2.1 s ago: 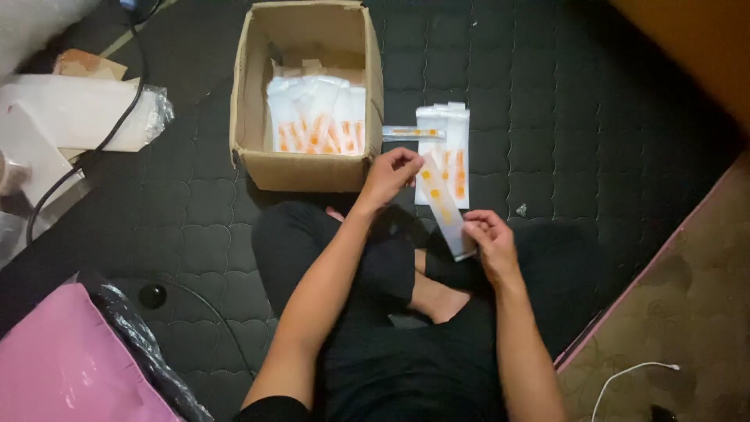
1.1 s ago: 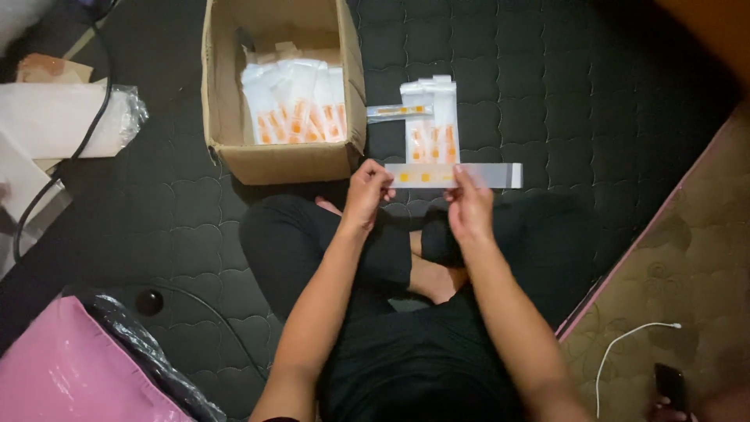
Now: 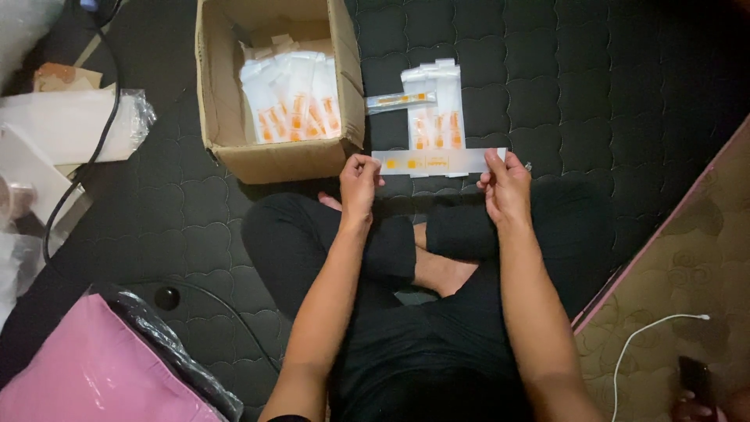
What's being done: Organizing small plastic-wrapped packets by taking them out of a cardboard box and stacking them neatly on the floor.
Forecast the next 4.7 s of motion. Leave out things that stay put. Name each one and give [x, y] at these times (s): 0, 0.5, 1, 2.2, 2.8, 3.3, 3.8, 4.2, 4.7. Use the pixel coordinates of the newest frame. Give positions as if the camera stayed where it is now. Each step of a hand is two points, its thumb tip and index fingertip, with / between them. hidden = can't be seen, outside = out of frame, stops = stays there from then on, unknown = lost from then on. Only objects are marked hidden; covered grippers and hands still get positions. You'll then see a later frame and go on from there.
translucent packet with orange print: [439, 162] [440, 157] [440, 157] [417, 141] [416, 164] [415, 164] [415, 163] [414, 166] [427, 179]
left hand: [377, 162]/[377, 163] [376, 162]/[378, 163] [376, 163]/[376, 163] [416, 115]/[415, 122] [410, 114]/[410, 119] [407, 115]/[409, 119] [410, 116]/[409, 121] [409, 117]/[409, 121] [423, 156]/[421, 160]
right hand: [491, 152]/[494, 154] [484, 157]/[488, 155] [483, 158]/[487, 156] [418, 151]/[423, 143] [420, 226]/[420, 221] [420, 226]/[419, 221] [419, 228]/[419, 221] [420, 229]/[418, 222] [425, 205]/[428, 202]

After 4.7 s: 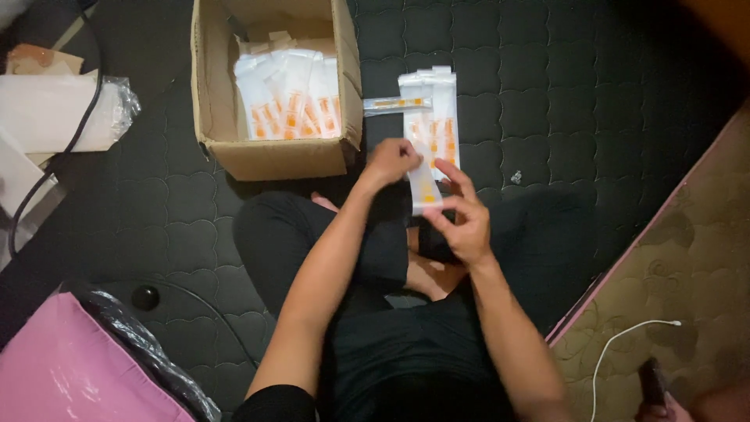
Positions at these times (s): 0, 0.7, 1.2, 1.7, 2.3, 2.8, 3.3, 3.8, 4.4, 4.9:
translucent packet with orange print: [423, 183] [417, 161] [415, 176] [414, 178] [415, 180] [423, 174] [445, 163] [434, 164] stops
left hand: [417, 159]/[416, 162] [429, 141]/[427, 145] [419, 121]/[415, 127] [420, 125]/[418, 128] [421, 127]/[419, 130] [411, 117]/[410, 121] [382, 166]/[384, 163] [373, 165]/[375, 163] stops
right hand: [422, 210]/[425, 207] [426, 142]/[444, 133] [413, 199]/[413, 196] [413, 223]/[411, 219] [413, 223]/[412, 221] [434, 215]/[435, 213] [455, 170]/[459, 170] [431, 163]/[437, 165] [466, 162]/[471, 169] [466, 163]/[470, 170]

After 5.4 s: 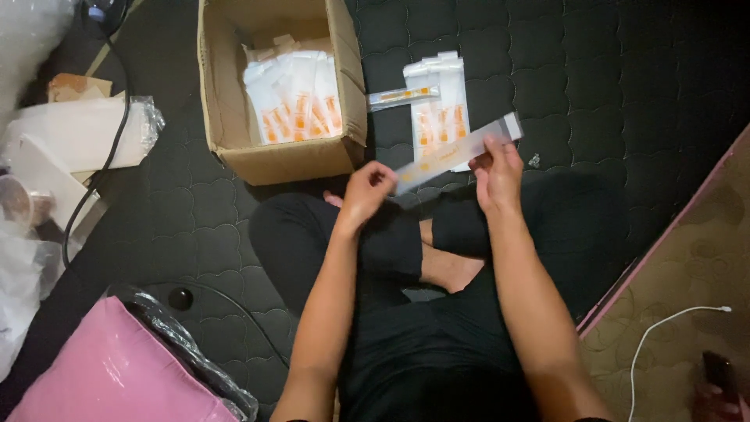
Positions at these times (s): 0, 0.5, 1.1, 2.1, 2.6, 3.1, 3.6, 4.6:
translucent packet with orange print: [457, 154] [427, 168] [417, 155] [422, 162] [422, 163] [423, 160] [456, 153] [433, 157]
left hand: [394, 181]/[395, 178] [424, 140]/[421, 139] [412, 103]/[409, 109] [419, 110]/[416, 113] [420, 110]/[415, 115] [415, 108]/[411, 116] [395, 152]/[394, 153] [383, 169]/[383, 168]
right hand: [488, 137]/[491, 138] [423, 150]/[427, 147] [419, 217]/[420, 216] [422, 222]/[422, 221] [422, 223]/[422, 223] [427, 222]/[429, 221] [522, 162]/[523, 161] [492, 145]/[492, 147]

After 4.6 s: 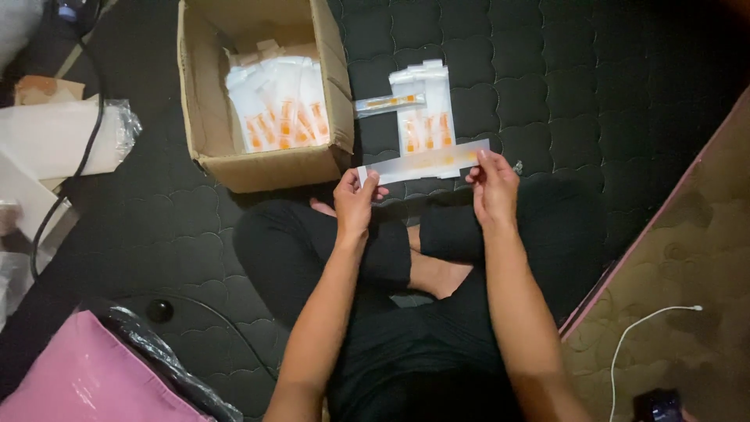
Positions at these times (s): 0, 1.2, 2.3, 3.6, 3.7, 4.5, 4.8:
translucent packet with orange print: [424, 163] [424, 162] [426, 159] [419, 156] [419, 155] [441, 139] [442, 134]
left hand: [375, 175]/[374, 174] [376, 174]/[376, 174] [422, 107]/[421, 107] [413, 107]/[412, 107] [414, 108]/[413, 107] [406, 108]/[403, 93] [383, 98]/[384, 103]
right hand: [482, 152]/[481, 153] [465, 153]/[498, 138] [417, 150]/[420, 145] [427, 217]/[426, 211] [427, 217]/[426, 211] [446, 144]/[445, 131] [448, 139]/[450, 127]

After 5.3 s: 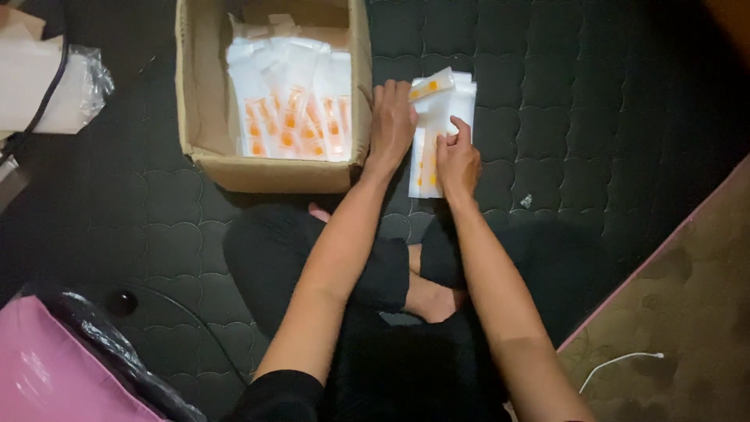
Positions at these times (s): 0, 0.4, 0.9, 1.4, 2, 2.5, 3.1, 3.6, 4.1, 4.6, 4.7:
translucent packet with orange print: hidden hidden hidden [285, 101] [272, 85] [246, 138] [403, 201] [415, 196] stops
narrow clear packet with orange print: [418, 91] [418, 115] [396, 111] stops
left hand: [409, 112]/[410, 94] [402, 115]/[406, 111] [350, 60]/[346, 59] [246, 59]/[251, 64] [234, 32]/[212, 15] [231, 122]/[231, 102] [370, 188]/[364, 187] [353, 189]/[351, 188] stops
right hand: [441, 141]/[452, 121] [434, 142]/[452, 124] [379, 103]/[377, 86] [268, 66]/[302, 66] [275, 65]/[279, 54] [251, 111]/[257, 111] [423, 212]/[424, 204] [483, 203]/[482, 192] [484, 202]/[482, 191] [472, 204]/[473, 192] [473, 198]/[475, 190]

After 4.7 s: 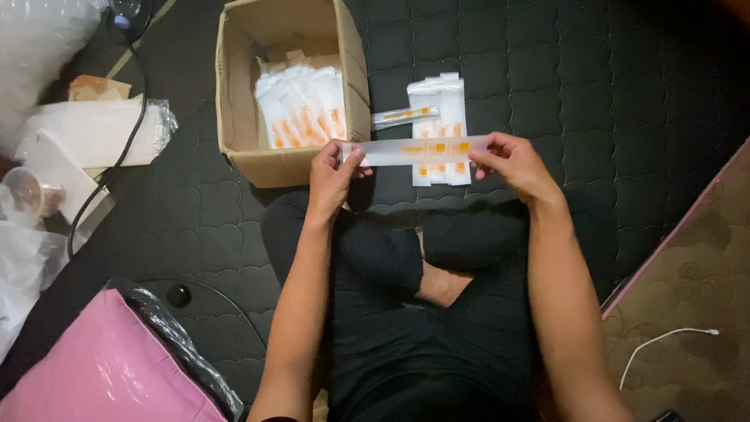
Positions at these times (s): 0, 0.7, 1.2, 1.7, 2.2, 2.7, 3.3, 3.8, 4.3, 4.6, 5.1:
translucent packet with orange print: [415, 151] [437, 177] [426, 175] [424, 179] [424, 182] [427, 176] [473, 171] [455, 164] [452, 158] [452, 156] [469, 170]
left hand: [361, 152]/[360, 151] [440, 144]/[440, 138] [429, 124]/[426, 122] [424, 119]/[422, 119] [424, 121]/[422, 120] [418, 122]/[415, 121] [427, 176]/[428, 175] [392, 168]/[392, 171] [390, 162]/[391, 164] [389, 159]/[392, 160] [402, 182]/[404, 181]
right hand: [472, 155]/[473, 149] [443, 151]/[445, 148] [425, 195]/[429, 190] [425, 224]/[425, 219] [426, 226]/[425, 221] [434, 222]/[433, 218] [456, 179]/[460, 175] [482, 163]/[488, 166] [489, 159]/[494, 163] [490, 157]/[494, 162] [512, 166]/[518, 170]

